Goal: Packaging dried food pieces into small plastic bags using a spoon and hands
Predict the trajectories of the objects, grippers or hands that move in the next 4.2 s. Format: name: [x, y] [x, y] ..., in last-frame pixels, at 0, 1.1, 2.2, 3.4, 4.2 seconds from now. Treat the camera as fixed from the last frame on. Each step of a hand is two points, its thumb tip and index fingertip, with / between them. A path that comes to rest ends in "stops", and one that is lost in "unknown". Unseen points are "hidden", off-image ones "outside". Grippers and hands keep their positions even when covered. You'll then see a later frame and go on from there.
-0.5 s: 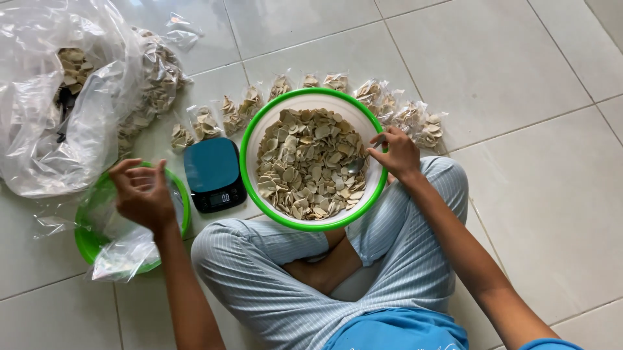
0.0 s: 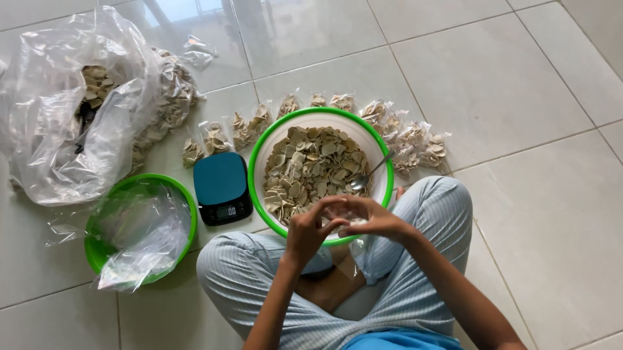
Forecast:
small clear plastic bag: [341, 216] [322, 242] [312, 203] [290, 199] [292, 200]
metal spoon: [370, 174] [370, 174] [370, 174] [354, 184] [350, 199]
left hand: [346, 222]/[341, 201] [333, 207]/[332, 206] [288, 184]/[294, 194] [267, 185]/[272, 204] [269, 187]/[273, 205]
right hand: [339, 234]/[326, 201] [367, 207]/[318, 238] [330, 224]/[322, 205] [368, 184]/[369, 188] [356, 206]/[352, 205]

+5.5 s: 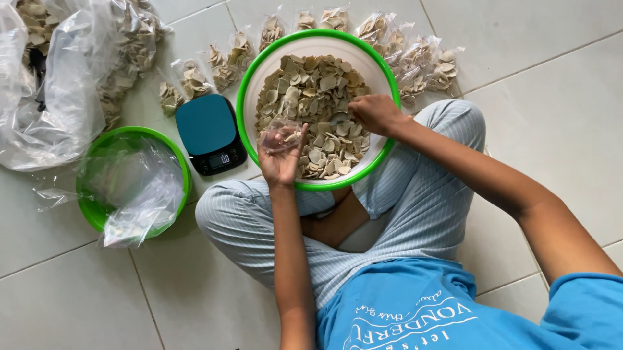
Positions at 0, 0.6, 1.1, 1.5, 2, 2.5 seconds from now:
small clear plastic bag: [280, 137] [283, 133] [287, 129] [288, 124] [280, 124] [282, 124]
metal spoon: [344, 116] [350, 141] [349, 129] [295, 100] [333, 120] [347, 138]
right hand: [357, 117]/[359, 116] [356, 153]/[356, 154] [354, 137]/[352, 138] [313, 86]/[308, 91] [349, 116]/[345, 118] [354, 145]/[346, 150]

